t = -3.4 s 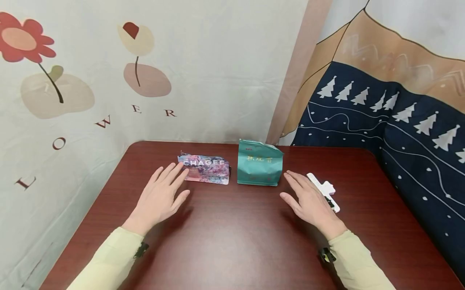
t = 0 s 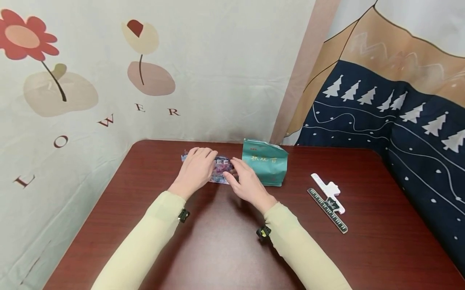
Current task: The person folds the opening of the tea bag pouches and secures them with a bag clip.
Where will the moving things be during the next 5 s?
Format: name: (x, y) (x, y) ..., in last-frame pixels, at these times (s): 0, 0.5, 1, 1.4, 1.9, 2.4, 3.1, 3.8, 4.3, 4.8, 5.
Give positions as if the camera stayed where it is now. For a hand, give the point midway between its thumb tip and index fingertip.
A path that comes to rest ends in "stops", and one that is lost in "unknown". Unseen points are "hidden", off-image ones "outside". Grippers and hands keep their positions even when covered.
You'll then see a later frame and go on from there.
pink and purple patterned tea pouch: (217, 169) (218, 169) (218, 173) (218, 175) (218, 177) (219, 178) (215, 179) (210, 180) stops
left hand: (209, 157) (208, 159) (207, 163) (209, 164) (211, 169) (211, 170) (207, 171) stops

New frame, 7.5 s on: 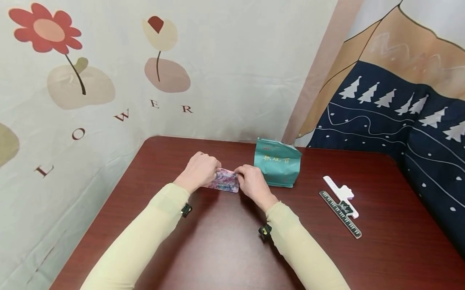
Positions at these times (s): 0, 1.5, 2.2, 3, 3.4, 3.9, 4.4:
right hand: (229, 173) (226, 175) (226, 174) (237, 179) (246, 182) (258, 184) (269, 184)

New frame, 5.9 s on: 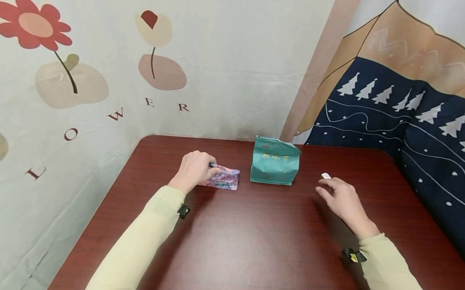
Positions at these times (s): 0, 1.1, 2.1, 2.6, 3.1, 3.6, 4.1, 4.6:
black and white piano-key bag clip: (341, 209) (341, 209) (338, 210) (338, 211) (332, 207) (323, 201) (311, 196) (302, 191)
right hand: (313, 186) (334, 198) (337, 206) (335, 207) (328, 204) (319, 196) (307, 191) (299, 190)

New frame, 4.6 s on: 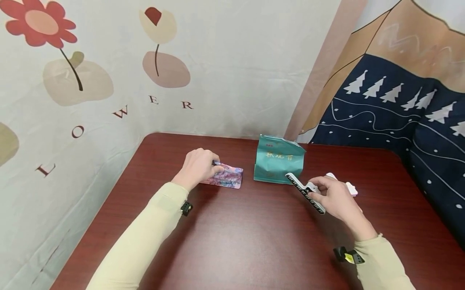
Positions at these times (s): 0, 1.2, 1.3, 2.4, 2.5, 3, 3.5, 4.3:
black and white piano-key bag clip: (306, 192) (282, 181) (278, 178) (258, 173) (256, 173) (249, 172) stops
right hand: (303, 190) (279, 180) (276, 178) (257, 174) (255, 174) (248, 174) stops

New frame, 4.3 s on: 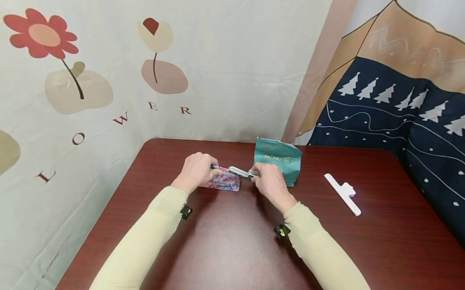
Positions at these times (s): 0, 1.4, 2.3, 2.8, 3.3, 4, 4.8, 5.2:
black and white piano-key bag clip: (246, 174) (241, 174) (238, 174) (237, 174) (234, 172) (233, 172) stops
right hand: (245, 176) (239, 176) (238, 175) (236, 175) (233, 173) (233, 174) (231, 173) (230, 172)

